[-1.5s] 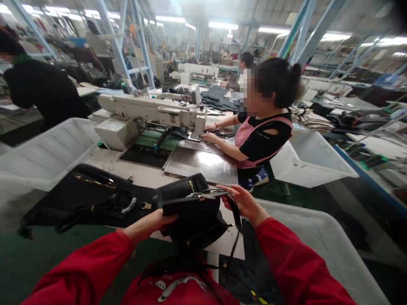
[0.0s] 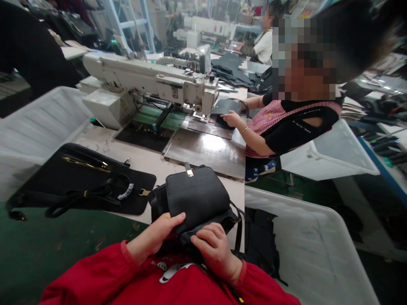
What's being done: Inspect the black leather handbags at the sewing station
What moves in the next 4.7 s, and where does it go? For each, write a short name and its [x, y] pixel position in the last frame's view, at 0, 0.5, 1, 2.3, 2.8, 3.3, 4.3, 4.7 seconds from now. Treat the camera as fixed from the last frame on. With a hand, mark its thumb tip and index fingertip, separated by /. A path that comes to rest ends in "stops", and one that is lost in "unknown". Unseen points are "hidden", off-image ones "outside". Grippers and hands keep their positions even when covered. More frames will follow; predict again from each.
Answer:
black leather handbag with gold zipper: [191, 208] [192, 210] [196, 208] [200, 217] [189, 183] [215, 170] [232, 152] [232, 152]
left hand: [188, 215]/[190, 220] [191, 216]/[193, 221] [194, 215]/[195, 219] [175, 206]/[183, 206] [172, 199]/[175, 195] [213, 188]/[220, 179] [179, 217]/[184, 201] [181, 217]/[185, 201]
right hand: [198, 243]/[191, 240] [201, 238]/[195, 237] [205, 238]/[199, 236] [226, 184]/[223, 183] [236, 188]/[234, 183] unknown

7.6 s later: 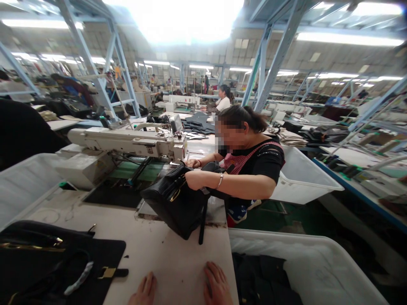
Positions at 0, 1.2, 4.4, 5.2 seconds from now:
right hand: [210, 286]/[204, 270] [210, 285]/[205, 269] [175, 210]/[178, 209] unknown

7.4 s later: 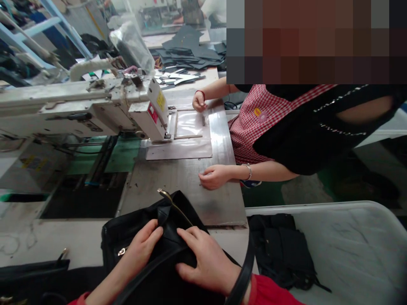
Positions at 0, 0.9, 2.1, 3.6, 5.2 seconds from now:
black leather handbag with gold zipper: [162, 252] outside hidden hidden hidden
left hand: [165, 228]/[165, 226] outside unknown
right hand: [181, 271]/[177, 232] outside unknown

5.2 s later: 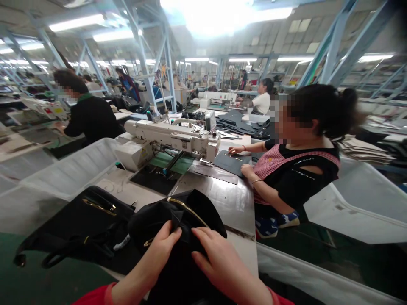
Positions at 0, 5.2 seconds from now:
black leather handbag with gold zipper: [178, 246] [226, 276]
left hand: [182, 227]/[185, 219] [215, 304]/outside

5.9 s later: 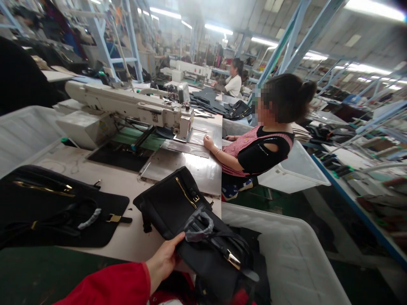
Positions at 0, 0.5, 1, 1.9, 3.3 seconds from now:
black leather handbag with gold zipper: [191, 225] [175, 232] [175, 234] [175, 232] [172, 233]
left hand: [185, 234]/[185, 236] [167, 245]/[168, 245] [169, 245]/[171, 247] [168, 243]/[171, 244] [166, 243]/[169, 247]

